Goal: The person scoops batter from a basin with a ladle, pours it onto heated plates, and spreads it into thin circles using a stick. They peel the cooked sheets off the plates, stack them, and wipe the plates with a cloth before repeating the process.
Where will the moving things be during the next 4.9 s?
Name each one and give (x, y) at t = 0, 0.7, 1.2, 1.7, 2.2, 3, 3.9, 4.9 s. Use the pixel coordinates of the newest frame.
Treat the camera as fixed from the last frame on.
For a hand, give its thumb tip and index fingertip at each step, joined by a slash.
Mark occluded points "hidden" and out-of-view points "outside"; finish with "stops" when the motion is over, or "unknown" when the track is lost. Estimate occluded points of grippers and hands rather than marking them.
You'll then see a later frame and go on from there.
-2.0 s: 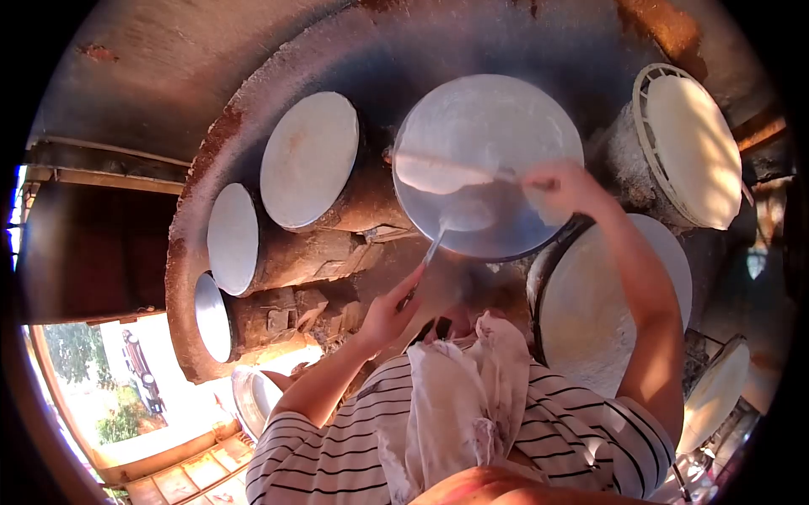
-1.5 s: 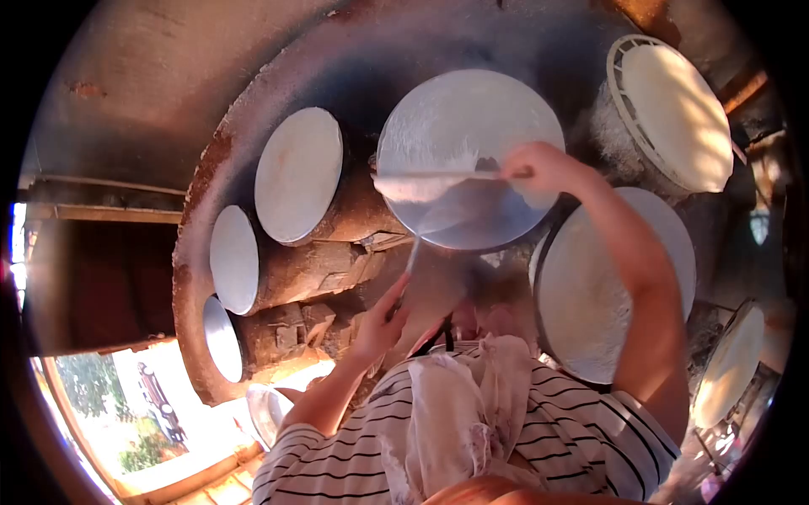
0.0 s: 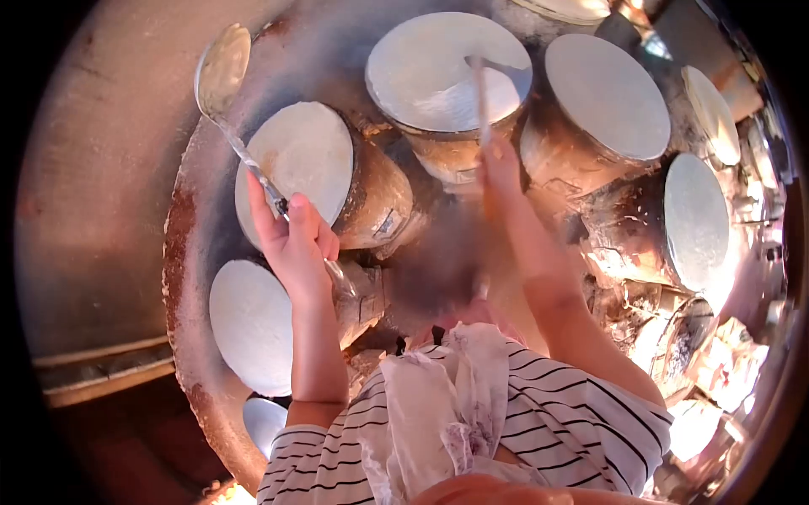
metal ladle: (257, 170) (426, 52) (492, 39) (459, 63) (480, 89) outside (371, 464) hidden
flat wooden spreading stick: (484, 124) (529, 90) (518, 74) (517, 83) (477, 137) (406, 233) (255, 115) (371, 80)
left hand: (299, 196)/(253, 173) (456, 78)/(414, 56) (500, 39)/(494, 32) (457, 51)/(457, 63) (476, 82)/(478, 85) outside (378, 468)/(379, 458) (202, 353)/(206, 355)
right hand: (481, 157)/(484, 147) (553, 122)/(545, 113) (541, 101)/(533, 80) (542, 110)/(533, 94) (526, 122)/(523, 106) (437, 213)/(439, 211) (307, 105)/(309, 100) (418, 71)/(410, 61)

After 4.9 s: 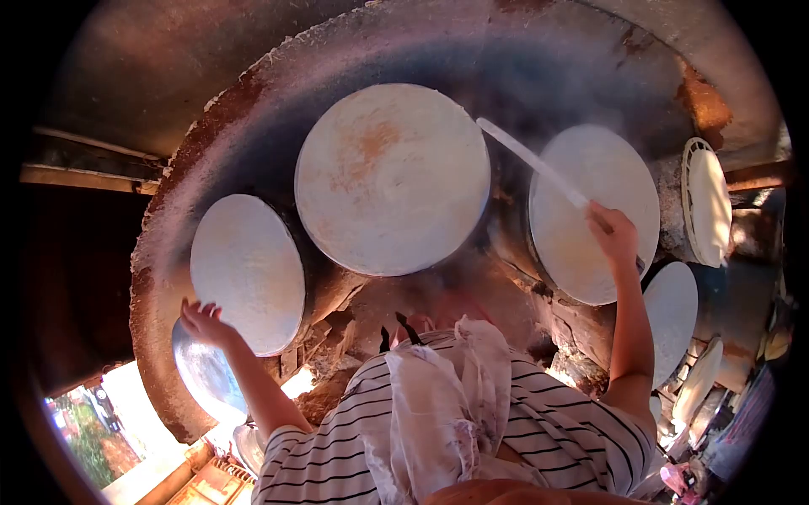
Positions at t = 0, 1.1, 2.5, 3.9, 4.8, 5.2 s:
flat wooden spreading stick: (550, 174) (524, 120) (400, 55) (578, 109) (744, 247) (693, 272)
thin round cooked sheet with a browned patch: (392, 179) (392, 179) (386, 171) (449, 183) (708, 210) (707, 200)
left hand: (184, 305)/(184, 300) (237, 257)/(236, 246) (407, 257)/(396, 234) (524, 278)/(479, 268) (696, 196)/(700, 195) (663, 245)/(675, 234)
right hand: (592, 221)/(594, 204) (570, 148)/(567, 131) (407, 79)/(418, 77) (557, 127)/(553, 114) (725, 258)/(724, 254) (735, 256)/(730, 250)

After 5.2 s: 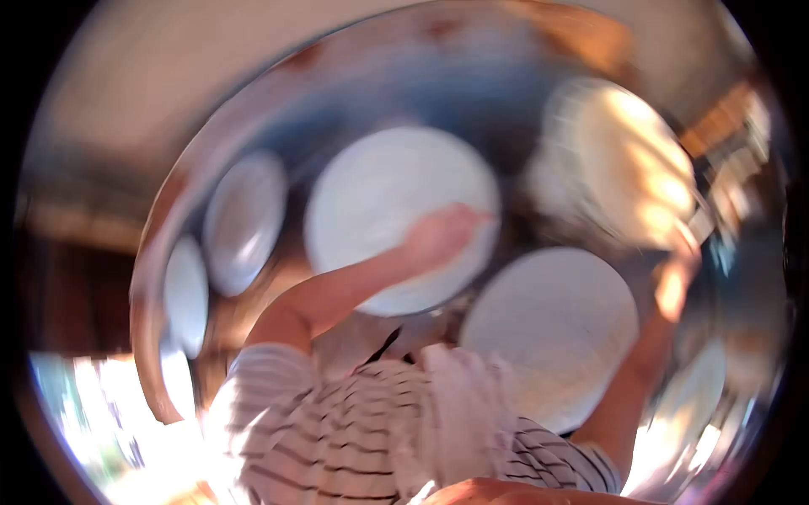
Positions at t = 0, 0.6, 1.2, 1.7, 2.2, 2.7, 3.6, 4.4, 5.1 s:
metal ladle: hidden hidden (243, 435) (246, 454) (206, 453) (141, 490) (143, 417) (162, 354) (160, 367)
flat wooden spreading stick: (566, 269) (265, 321) (208, 428) (219, 436) (206, 444) (140, 466) (156, 395) (171, 347) (170, 341)
left hand: (464, 236)/(486, 218) (241, 422)/(234, 424) (242, 432)/(245, 437) (246, 454)/(249, 452) (208, 453)/(209, 456) (143, 492)/(148, 495) (143, 417)/(149, 427) (164, 355)/(161, 348) (170, 376)/(162, 370)
right hand: (678, 230)/(670, 223) (301, 373)/(300, 376) (213, 413)/(212, 415) (219, 426)/(219, 426) (209, 441)/(210, 437) (144, 463)/(141, 463) (182, 412)/(177, 405) (187, 363)/(179, 353) (184, 349)/(178, 345)

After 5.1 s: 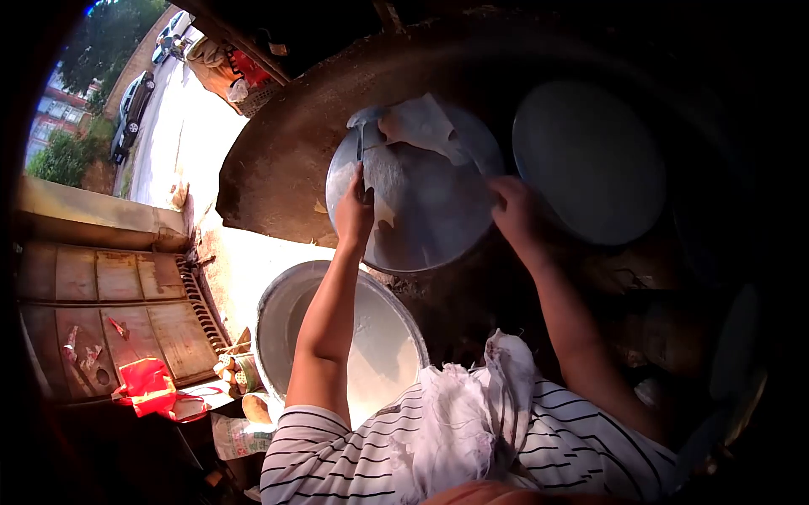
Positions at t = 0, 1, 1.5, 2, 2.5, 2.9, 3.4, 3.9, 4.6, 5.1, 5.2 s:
metal ladle: (360, 158) (330, 229) (340, 237) (321, 242) (314, 269) (325, 270) (404, 278) (281, 361) (300, 362) (390, 271) (418, 244)
flat wooden spreading stick: (470, 154) (407, 141) (404, 148) (384, 163) (399, 183) (410, 196) (436, 202) (359, 262) (442, 286) (501, 235) (497, 205)
left hand: (369, 190)/(358, 163) (338, 243)/(328, 225) (355, 248)/(338, 234) (337, 251)/(320, 237) (336, 272)/(312, 267) (354, 266)/(318, 265) (441, 295)/(403, 285) (325, 386)/(282, 358) (340, 394)/(304, 359) (427, 307)/(389, 264) (450, 282)/(415, 240)
right hand: (499, 199)/(492, 182) (447, 169)/(437, 158) (459, 167)/(446, 162) (443, 168)/(430, 162) (457, 164)/(443, 163) (458, 167)/(443, 168) (495, 226)/(483, 219) (373, 291)/(375, 279) (463, 330)/(462, 312) (537, 278)/(528, 264) (526, 238)/(518, 226)

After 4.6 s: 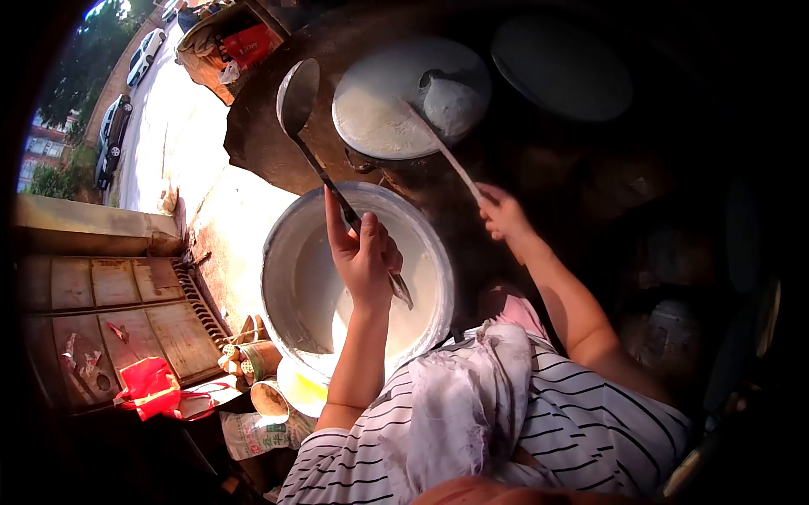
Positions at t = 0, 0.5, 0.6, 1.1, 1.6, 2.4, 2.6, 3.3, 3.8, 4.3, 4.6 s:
metal ladle: (329, 183) (414, 88) (433, 72) (435, 51) (453, 109) (671, 36) (735, 109) (708, 113) (678, 86) (671, 73) (687, 60)
flat wooden spreading stick: (453, 159) (497, 111) (488, 94) (503, 76) (471, 117) (653, 159) (724, 181) (723, 152) (722, 145) (708, 109) (710, 112)
left hand: (372, 217)/(331, 188) (450, 115)/(412, 90) (465, 98)/(430, 74) (451, 55)/(430, 42) (470, 107)/(466, 111) (660, 26)/(660, 46) (729, 102)/(726, 108) (709, 123)/(705, 112) (678, 92)/(681, 80) (674, 79)/(670, 71) (685, 64)/(686, 58)
right hand: (480, 200)/(475, 186) (536, 142)/(526, 137) (518, 116)/(509, 112) (527, 100)/(521, 93) (497, 139)/(487, 136) (662, 211)/(661, 195) (711, 210)/(717, 206) (707, 183)/(716, 172) (717, 176)/(721, 164) (705, 144)/(705, 133) (715, 155)/(714, 141)

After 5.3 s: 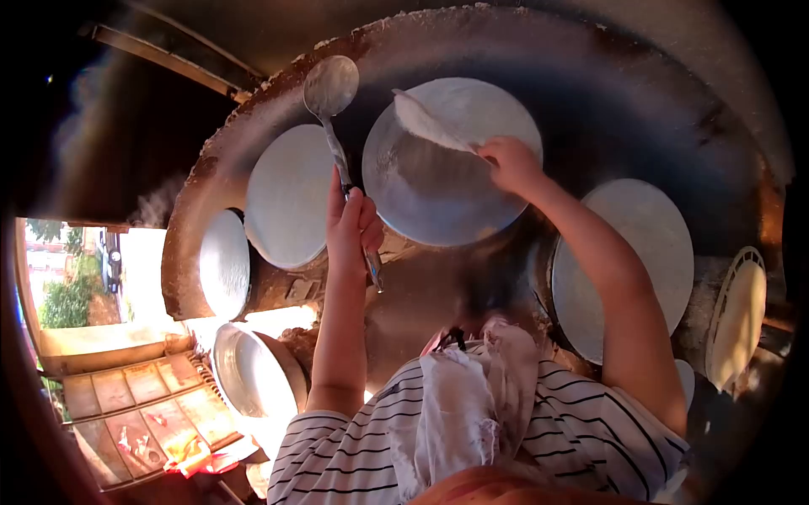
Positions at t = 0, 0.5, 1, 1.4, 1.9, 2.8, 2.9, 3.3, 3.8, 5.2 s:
metal ladle: (343, 168) (331, 175) (312, 194) (328, 225) (378, 274) (237, 286) (233, 282) (290, 265) (398, 229) (426, 230)
flat wooden spreading stick: (445, 128) (429, 146) (439, 175) (476, 153) (484, 201) (438, 252) (430, 265) (487, 236) (523, 186) (459, 237)
left hand: (353, 193)/(343, 166) (350, 200)/(329, 178) (338, 213)/(311, 187) (348, 257)/(325, 230) (391, 306)/(378, 272) (260, 325)/(237, 285) (257, 319)/(233, 280) (310, 308)/(289, 264) (409, 283)/(394, 228) (433, 225)/(428, 239)
right hand: (495, 164)/(482, 155) (495, 165)/(483, 158) (517, 163)/(500, 160) (539, 157)/(516, 149) (554, 225)/(540, 217) (426, 281)/(433, 268) (416, 286)/(425, 272) (489, 272)/(493, 258) (533, 230)/(534, 214) (475, 275)/(475, 257)

